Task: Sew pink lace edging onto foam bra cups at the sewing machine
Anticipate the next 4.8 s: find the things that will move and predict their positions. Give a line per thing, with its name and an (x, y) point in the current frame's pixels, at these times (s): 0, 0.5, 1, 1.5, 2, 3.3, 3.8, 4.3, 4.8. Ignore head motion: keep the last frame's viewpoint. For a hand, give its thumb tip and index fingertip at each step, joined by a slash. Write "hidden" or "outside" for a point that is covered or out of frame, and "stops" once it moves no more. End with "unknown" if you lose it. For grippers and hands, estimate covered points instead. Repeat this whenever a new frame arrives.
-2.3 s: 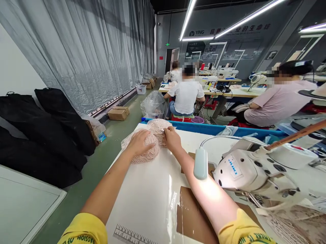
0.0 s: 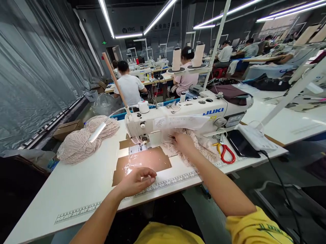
pink lace-covered foam bra cup: hidden (166, 192) (121, 219) (91, 202) (89, 208) (100, 210) (154, 196) (129, 174) (123, 192)
pink lace-covered foam bra cup: hidden (166, 157) (103, 203) (73, 195) (96, 177) (105, 168) (118, 165) (86, 178) (86, 178)
black thread snips: hidden (190, 211) (174, 177) (153, 174) (133, 171) (171, 156) stops
left hand: (155, 178)/(156, 177) (174, 172)/(176, 170) (95, 207)/(109, 204) (79, 176)/(89, 171) (106, 189)/(115, 174) (111, 185)/(121, 172) (120, 176)/(121, 171) (113, 206)/(115, 177) (107, 203)/(117, 203)
right hand: (174, 139)/(173, 139) (177, 221)/(185, 218) (161, 181)/(158, 187) (127, 183)/(124, 185) (118, 177)/(119, 176) (135, 181)/(133, 167) (153, 185)/(151, 180) (125, 207)/(125, 207) (136, 180)/(138, 180)

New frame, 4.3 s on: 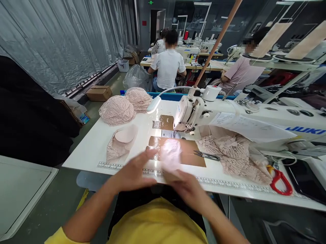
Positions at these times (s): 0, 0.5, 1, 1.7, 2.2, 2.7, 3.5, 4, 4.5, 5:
pink lace-covered foam bra cup: (171, 157) (165, 171) (172, 180) (172, 168) (171, 169) (170, 163) (164, 152) stops
left hand: (152, 178)/(156, 154) (149, 174)/(155, 178) (164, 164)/(161, 172) (164, 156)/(159, 166) (167, 158)/(164, 165) (169, 147)/(168, 150) (168, 136)/(169, 133) (169, 138)/(170, 136) (169, 137)/(169, 137) (167, 137)/(169, 138)
right hand: (166, 186)/(163, 185) (182, 167)/(183, 168) (175, 181)/(174, 173) (183, 170)/(178, 150) (174, 167)/(171, 164) (174, 153)/(167, 144) (171, 148)/(169, 133) (174, 147)/(171, 131) (173, 147)/(170, 132) (173, 148)/(169, 132)

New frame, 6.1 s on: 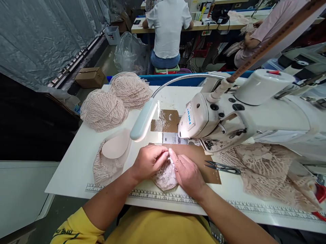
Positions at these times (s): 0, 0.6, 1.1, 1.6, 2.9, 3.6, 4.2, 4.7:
left hand: (168, 153)/(171, 154) (166, 154)/(163, 160) (168, 160)/(165, 165) (167, 152)/(165, 157) (172, 157)/(176, 158) (167, 156)/(172, 154) (166, 156)/(165, 160) (163, 157)/(160, 162)
right hand: (178, 164)/(170, 148) (176, 163)/(168, 149) (175, 163)/(168, 149) (177, 164)/(168, 149) (176, 168)/(169, 154) (180, 166)/(171, 149) (177, 164)/(168, 151) (172, 164)/(165, 154)

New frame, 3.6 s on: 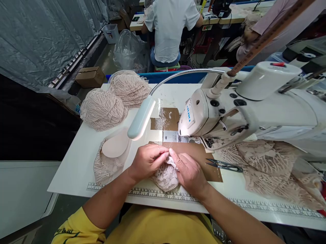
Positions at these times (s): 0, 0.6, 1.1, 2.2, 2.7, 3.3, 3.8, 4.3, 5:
pink lace-covered foam bra cup: (166, 176) (167, 176) (166, 179) (165, 176) (164, 176) (164, 179) (159, 167) (156, 161) (152, 203)
left hand: (167, 154)/(172, 152) (166, 154)/(165, 158) (163, 156)/(160, 161) (166, 150)/(163, 155) (166, 151)/(161, 157) (170, 155)/(170, 158) (162, 166)/(160, 166) (158, 156)/(157, 155) (150, 205)/(153, 189)
right hand: (180, 164)/(171, 147) (177, 162)/(168, 150) (173, 162)/(166, 152) (179, 167)/(166, 157) (179, 167)/(167, 154) (178, 168)/(166, 158) (177, 161)/(171, 152) (196, 205)/(188, 197) unknown

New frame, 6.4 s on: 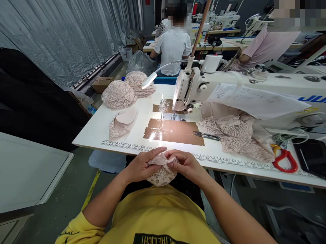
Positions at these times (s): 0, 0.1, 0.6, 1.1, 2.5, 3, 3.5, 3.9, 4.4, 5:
pink lace-covered foam bra cup: (162, 169) (162, 169) (163, 161) (174, 150) (161, 142) (163, 142) (164, 140) (166, 140) (165, 132) (164, 126)
left hand: (160, 166)/(166, 149) (160, 167)/(169, 159) (140, 154)/(151, 154) (156, 172)/(149, 176) (160, 137)/(162, 138) (165, 133)/(162, 137) (167, 133)/(164, 138) (171, 132)/(167, 137) (157, 110)/(154, 115) (175, 121)/(174, 126)
right hand: (169, 163)/(169, 168) (169, 163)/(168, 167) (179, 154)/(176, 161) (179, 144)/(181, 150) (165, 136)/(166, 139) (167, 132)/(168, 137) (172, 131)/(167, 133) (170, 129)/(171, 136) (185, 122)/(182, 125) (180, 127)/(175, 128)

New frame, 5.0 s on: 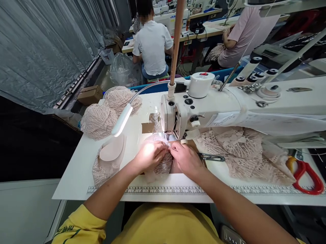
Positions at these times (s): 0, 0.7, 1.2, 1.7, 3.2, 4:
pink lace-covered foam bra cup: (157, 157) (155, 145) (154, 141) (140, 145) (95, 178) (95, 178)
pink lace-covered foam bra cup: (108, 159) (108, 159) (108, 159) (108, 159) (216, 172) (166, 186)
left hand: (168, 152)/(168, 155) (164, 144)/(169, 140) (163, 142)/(166, 136) (153, 145)/(152, 136) (139, 191)/(129, 165) (134, 195)/(133, 204)
right hand: (176, 153)/(170, 152) (176, 150)/(167, 143) (176, 150)/(167, 145) (173, 148)/(166, 143) (174, 201)/(176, 198) (182, 200)/(182, 202)

